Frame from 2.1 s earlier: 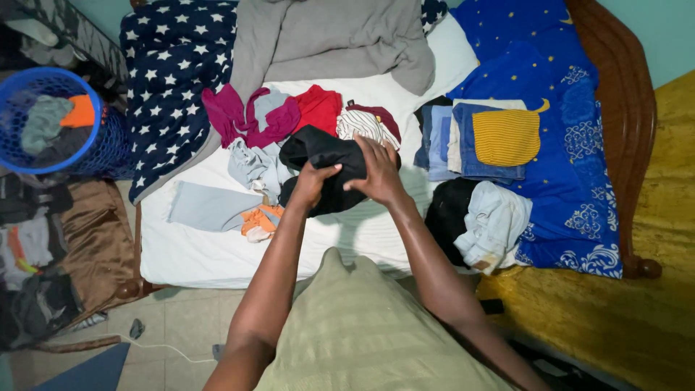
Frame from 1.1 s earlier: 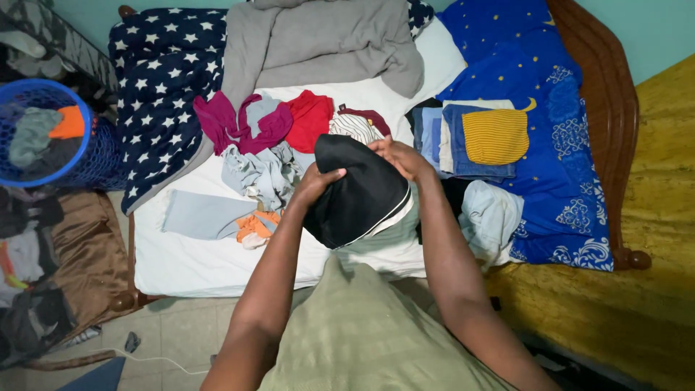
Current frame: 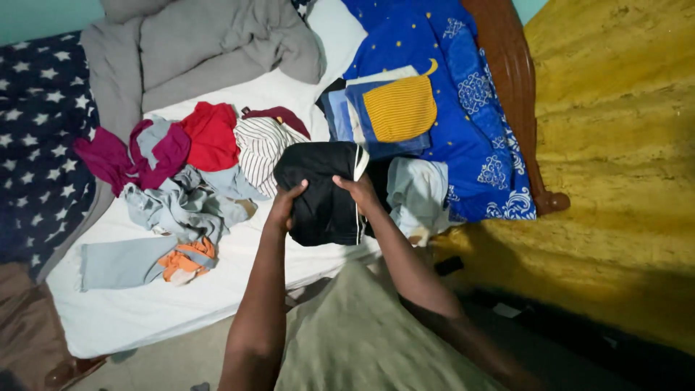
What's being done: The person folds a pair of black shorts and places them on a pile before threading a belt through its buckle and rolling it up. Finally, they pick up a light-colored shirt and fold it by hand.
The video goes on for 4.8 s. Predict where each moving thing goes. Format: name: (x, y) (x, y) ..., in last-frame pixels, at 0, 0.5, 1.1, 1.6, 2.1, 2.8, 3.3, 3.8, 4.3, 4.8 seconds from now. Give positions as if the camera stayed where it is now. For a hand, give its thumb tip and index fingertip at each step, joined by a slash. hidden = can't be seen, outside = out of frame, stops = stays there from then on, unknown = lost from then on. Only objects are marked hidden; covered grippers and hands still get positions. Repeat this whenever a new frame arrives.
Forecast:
black shorts with white trim: (324, 191) (346, 184) (397, 154) (420, 116) (409, 84) (407, 94) (417, 96) stops
light blue-grey trousers: (179, 212) (179, 212) (179, 212) (179, 212) (179, 212) (179, 212) (179, 212) (179, 212) (179, 212) (193, 193)
left hand: (306, 182)/(299, 169) (336, 170)/(344, 172) (395, 139)/(384, 130) (407, 96)/(398, 96) (414, 105)/(404, 80) (397, 124)/(388, 99) (352, 160)/(333, 150) (288, 202)/(268, 196) (245, 230)/(223, 224) (223, 221)/(203, 213)
right hand: (335, 179)/(340, 160) (363, 165)/(366, 153) (417, 131)/(424, 125) (438, 90)/(451, 88) (411, 93)/(425, 61) (405, 106)/(413, 79) (346, 155)/(346, 130) (290, 199)/(288, 174) (250, 225)/(245, 197) (227, 213)/(221, 187)

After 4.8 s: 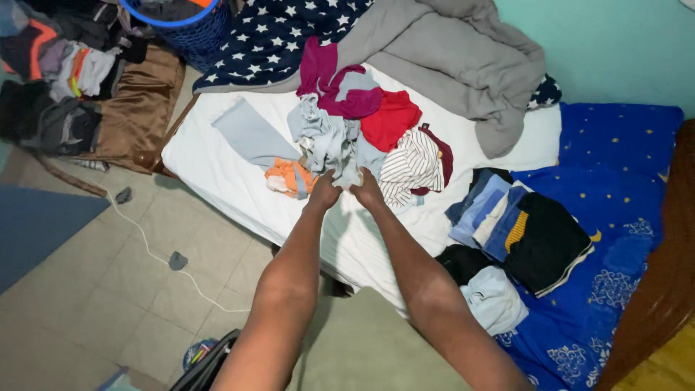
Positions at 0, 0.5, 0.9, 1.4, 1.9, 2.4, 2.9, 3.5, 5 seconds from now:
light blue-grey trousers: (328, 143) (323, 138) (322, 140) (336, 137) (357, 152) (349, 146) (355, 150) (349, 156) (359, 151)
tan belt with metal buckle: hidden hidden hidden (346, 197) (380, 196) (379, 146) (374, 169) (377, 163) (377, 161)
left hand: (341, 187)/(333, 168) (314, 169)/(316, 151) (306, 163)/(309, 146) (334, 138)/(326, 127) (353, 129)/(347, 126) (374, 165)/(363, 150) (393, 140)/(371, 135) (373, 167)/(390, 152) (352, 142)/(357, 139)
right hand: (348, 185)/(362, 165) (331, 161)/(338, 150) (341, 143)/(341, 137) (352, 128)/(353, 116) (383, 170)/(387, 165) (392, 148)/(386, 143) (366, 177)/(400, 151) (375, 174)/(384, 161) (399, 179)/(403, 177)

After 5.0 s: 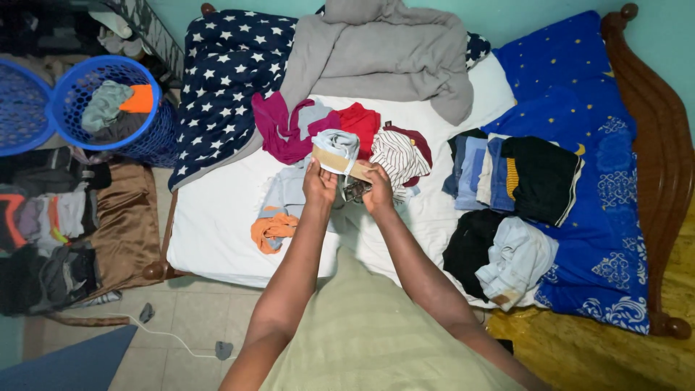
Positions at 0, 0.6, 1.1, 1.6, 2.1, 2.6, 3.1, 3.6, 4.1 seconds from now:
light blue-grey trousers: (326, 163) (309, 169) (301, 178) (301, 177) (300, 170) (299, 171) (300, 166) stops
tan belt with metal buckle: (345, 165) (349, 168) (327, 161) (325, 181) (328, 187) (334, 188) (334, 195) (338, 207) (341, 199)
left hand: (313, 158)/(317, 153) (308, 162)/(313, 156) (321, 165)/(325, 163) (308, 171)/(319, 168) (308, 161)/(313, 159) (320, 166)/(323, 173) (321, 157)/(325, 155) (325, 159)/(323, 164) (319, 152)/(319, 155)
right hand: (366, 172)/(369, 168) (403, 160)/(407, 162) (324, 169)/(335, 160) (328, 182)/(326, 182) (328, 175)/(339, 187) (330, 174)/(332, 181) (325, 189)/(333, 192) (321, 172)/(336, 191) (326, 184)/(337, 191)

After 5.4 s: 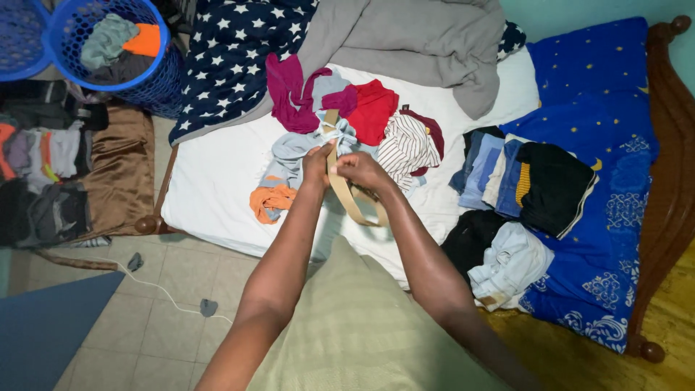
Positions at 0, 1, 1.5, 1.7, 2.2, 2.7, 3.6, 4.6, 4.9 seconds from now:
light blue-grey trousers: (306, 150) (306, 151) (307, 151) (304, 153) (302, 155) (307, 154) (312, 159) (307, 173) (307, 173)
tan belt with metal buckle: (345, 195) (345, 196) (343, 194) (345, 195) (341, 179) (343, 172) (345, 168) (360, 171) (358, 157)
left hand: (331, 141)/(331, 145) (333, 143)/(325, 142) (325, 136)/(317, 136) (333, 145)/(324, 141) (323, 138)/(327, 133) (328, 143)/(328, 134) (359, 163)/(336, 141) (359, 178)/(360, 159) (345, 164)/(347, 158)
right hand: (333, 170)/(339, 178) (336, 164)/(338, 176) (337, 185)/(339, 190) (334, 157)/(336, 169) (337, 164)/(340, 172) (366, 151)/(363, 146) (357, 160)/(356, 159) (359, 156)/(366, 164) (365, 150)/(369, 155)

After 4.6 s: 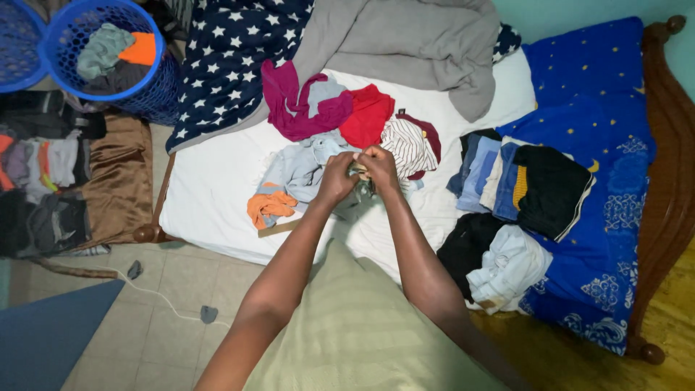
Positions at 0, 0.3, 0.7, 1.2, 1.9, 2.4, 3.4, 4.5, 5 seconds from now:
tan belt with metal buckle: (358, 168) (355, 155) (350, 159) (367, 150) (354, 157) (366, 131) (382, 140) (353, 166) (346, 152)
left hand: (357, 176)/(358, 157) (343, 162)/(345, 156) (343, 157)/(351, 145) (358, 187)/(358, 169) (345, 155)/(348, 140) (339, 152)/(347, 156) (361, 167)/(358, 148) (354, 148)/(354, 139) (352, 155)/(347, 129)
right hand: (356, 154)/(364, 162) (362, 148)/(366, 152) (344, 174)/(344, 157) (365, 146)/(362, 154) (346, 170)/(347, 158) (362, 135)/(362, 131) (390, 134)/(387, 136) (354, 157)/(352, 144) (355, 144)/(350, 139)

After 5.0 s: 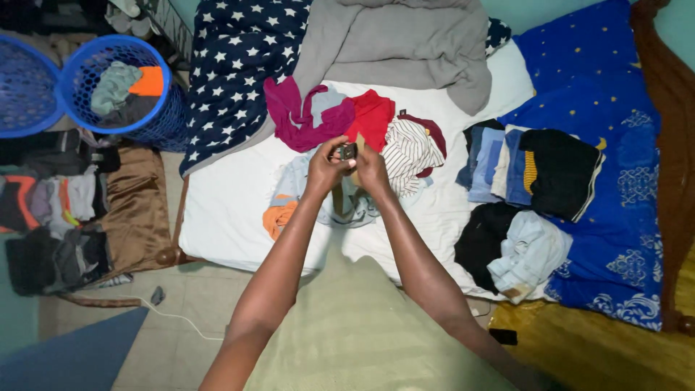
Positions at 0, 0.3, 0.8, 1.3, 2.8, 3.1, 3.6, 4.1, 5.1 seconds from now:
tan belt with metal buckle: (347, 161) (348, 176) (385, 183) (374, 170) (375, 175) (374, 169) (381, 168) (362, 164) (378, 173)
left hand: (353, 163)/(346, 139) (351, 161)/(345, 141) (359, 149)/(357, 129) (352, 119)/(375, 113) (375, 165)/(387, 145) (374, 176)/(377, 159) (371, 165)/(372, 150) (335, 159)/(334, 150) (380, 177)/(380, 162)
right hand: (356, 152)/(351, 148) (370, 139)/(364, 136) (466, 130)/(466, 135) (393, 163)/(395, 148) (375, 167)/(375, 172) (379, 166)/(381, 172) (381, 166)/(387, 170) (392, 166)/(398, 174) (379, 169)/(381, 176)

